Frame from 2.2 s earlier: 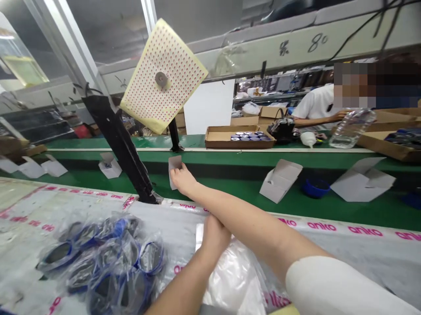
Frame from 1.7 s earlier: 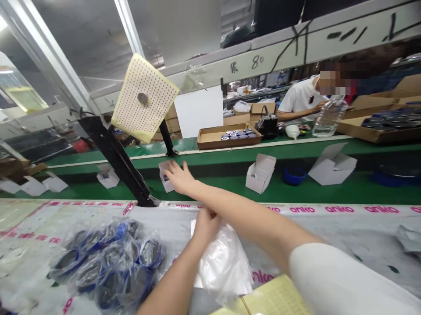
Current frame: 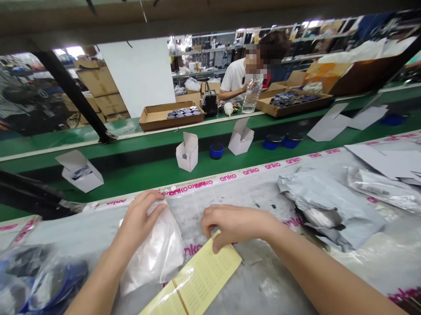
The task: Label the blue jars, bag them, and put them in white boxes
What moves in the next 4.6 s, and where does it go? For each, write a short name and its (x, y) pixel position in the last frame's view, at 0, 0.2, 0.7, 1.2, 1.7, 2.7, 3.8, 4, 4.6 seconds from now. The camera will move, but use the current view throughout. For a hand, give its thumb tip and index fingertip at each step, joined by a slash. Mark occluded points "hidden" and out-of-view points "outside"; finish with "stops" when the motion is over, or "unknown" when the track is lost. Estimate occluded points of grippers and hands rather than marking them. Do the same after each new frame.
blue jar with black lid: (216, 151) (216, 151) (210, 149) (192, 212) stops
yellow label sheets: (194, 282) (194, 280) (190, 284) (188, 288) (188, 288) (191, 294) (188, 298) (187, 301) (188, 303)
stack of clear plastic bags: (155, 249) (148, 236) stops
left hand: (164, 205)/(166, 204) (197, 240)/(197, 232) (204, 255)/(200, 249) (199, 225)/(186, 195) (201, 231)/(192, 199) (210, 249)/(209, 247) (218, 253)/(222, 258) (218, 260)/(226, 255) (224, 262)/(224, 259)
right hand: (214, 250)/(212, 244) (211, 257)/(212, 246) (205, 150)/(208, 142) (197, 196)/(194, 197) (199, 202)/(197, 201) (228, 261)/(223, 247) (228, 259)/(219, 260) (229, 259)/(221, 262) (225, 255)/(223, 260)

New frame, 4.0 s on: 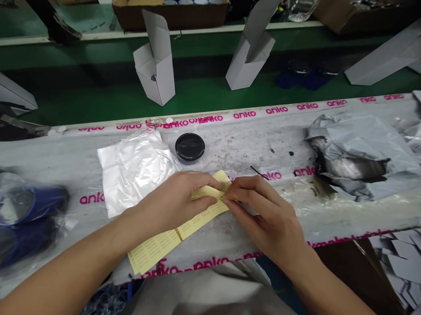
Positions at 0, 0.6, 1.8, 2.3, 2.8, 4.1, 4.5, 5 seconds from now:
blue jar with black lid: (189, 148) (189, 148) (189, 148) (188, 155) (188, 159) stops
yellow label sheets: (178, 229) (178, 230) (172, 219) stops
left hand: (216, 197)/(225, 193) (223, 199)/(222, 196) (186, 167)/(181, 134) (192, 166)/(190, 137) (187, 165)/(194, 143) (188, 164)/(195, 143) (186, 167)/(193, 143) (187, 169)/(191, 144)
right hand: (230, 197)/(220, 199) (225, 193)/(222, 197) (231, 153)/(237, 168) (198, 147)/(200, 157) (197, 150)/(190, 158) (197, 158)/(191, 159) (193, 161)/(194, 159) (196, 160)/(195, 166)

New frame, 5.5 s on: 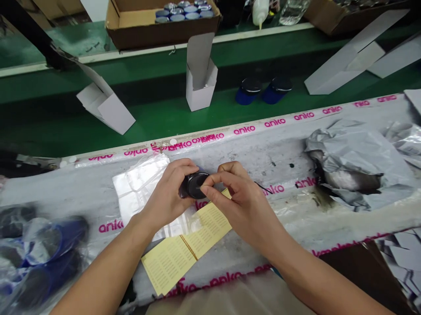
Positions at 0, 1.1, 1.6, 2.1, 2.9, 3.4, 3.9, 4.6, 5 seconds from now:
blue jar with black lid: (196, 185) (195, 184) (195, 184) (195, 184) (196, 181) (203, 170) (216, 168) (215, 172) (215, 174)
clear plastic bag: hidden hidden hidden hidden hidden (169, 208) (169, 208) (180, 208) (190, 192)
stack of clear plastic bags: (145, 191) (145, 191) (145, 191) (145, 191) (145, 191) (156, 207) (159, 207) (147, 210) (147, 210)
left hand: (196, 191)/(200, 172) (194, 192)/(200, 171) (193, 191)/(200, 170) (194, 191)/(200, 172) (204, 194)/(198, 166) (140, 163)/(133, 163) (176, 170)/(174, 170) (173, 184)/(165, 185) (159, 192)/(155, 188)
right hand: (208, 185)/(203, 191) (206, 185)/(202, 190) (208, 185)/(203, 190) (209, 185)/(205, 189) (203, 166)/(206, 175) (201, 180)/(194, 159) (210, 182)/(206, 158) (186, 167)/(177, 177) (213, 137)/(214, 139)

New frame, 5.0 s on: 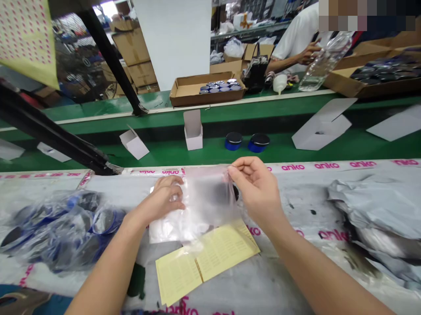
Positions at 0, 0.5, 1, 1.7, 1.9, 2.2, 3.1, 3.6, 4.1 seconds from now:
blue jar with black lid: (227, 194) hidden hidden (224, 195) (226, 196) (226, 188) (201, 186) (191, 154) (115, 138)
clear plastic bag: (207, 203) (196, 218) (199, 202) (211, 204) (209, 207) (209, 204) (194, 196) (188, 155) (114, 140)
left hand: (182, 205)/(180, 200) (205, 182)/(206, 191) (194, 181)/(183, 188) (208, 180)/(210, 179) (209, 187)/(218, 183) (210, 197)/(213, 197) (152, 156)/(152, 153) (139, 141)/(134, 140) (141, 153)/(118, 139)
right hand: (228, 168)/(229, 170) (215, 193)/(208, 197) (212, 175)/(207, 181) (217, 210)/(224, 164) (216, 207)/(217, 182) (220, 181)/(228, 180) (200, 193)/(197, 177) (190, 159)/(195, 149) (120, 142)/(116, 129)

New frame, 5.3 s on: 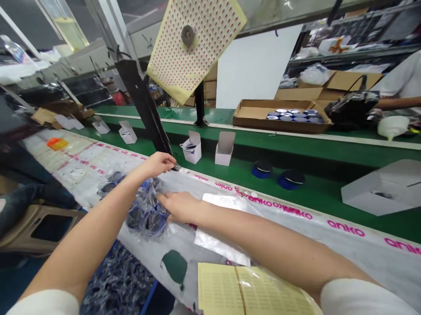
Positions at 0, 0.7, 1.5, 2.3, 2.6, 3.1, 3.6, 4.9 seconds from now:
blue jar with black lid: (291, 180) (291, 180) (291, 180) (291, 180) (291, 180) (291, 180) (291, 180) (249, 165)
blue jar in clear bag: (157, 208) (223, 135) (217, 147) (226, 145) (219, 146) stops
clear plastic bag: (261, 232) (261, 232) (261, 232) (261, 232) (261, 225) (241, 228) (241, 224) (236, 222)
stack of clear plastic bags: (224, 227) (224, 227) (224, 227) (224, 227) (224, 227) (227, 226) (220, 226) (224, 215)
left hand: (175, 167)/(175, 164) (229, 158)/(217, 141) (219, 147)/(217, 144) (219, 152)/(215, 137) (264, 192)/(259, 188) (214, 207)/(219, 208) (226, 208)/(222, 209) (228, 174)/(226, 169)
right hand: (170, 222)/(158, 202) (223, 143)/(223, 131) (214, 160)/(213, 152) (259, 192)/(258, 184) (265, 217)/(268, 216) (251, 214)/(240, 197) (225, 223)/(224, 210) (250, 172)/(255, 151)

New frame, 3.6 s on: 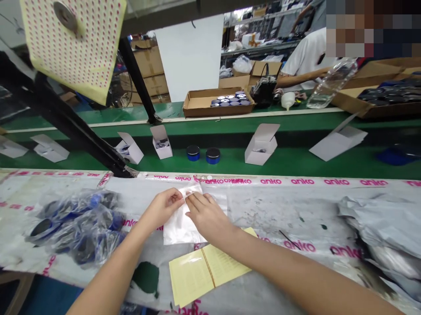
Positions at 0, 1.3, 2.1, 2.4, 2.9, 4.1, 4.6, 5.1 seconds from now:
blue jar with black lid: (193, 153) (193, 153) (230, 190) (231, 189) (231, 189) (231, 189) (235, 201) (232, 201)
blue jar with black lid: (212, 156) (204, 152) (270, 196) stops
yellow label sheets: (210, 266) (210, 266) (210, 266) (221, 266) (223, 264) (218, 257) stops
stack of clear plastic bags: (184, 219) (186, 207) stops
left hand: (185, 200)/(182, 202) (181, 167)/(178, 164) (234, 200)/(235, 175) (242, 238)/(246, 220) (247, 241)/(249, 248) (233, 205)/(225, 180) (234, 208)/(240, 187) (233, 209)/(239, 192)
right hand: (187, 215)/(185, 202) (202, 159)/(203, 140) (278, 217)/(271, 205) (256, 254)/(256, 241) (259, 253)/(254, 249) (270, 230)/(272, 241) (248, 202)/(249, 208) (241, 203)/(240, 206)

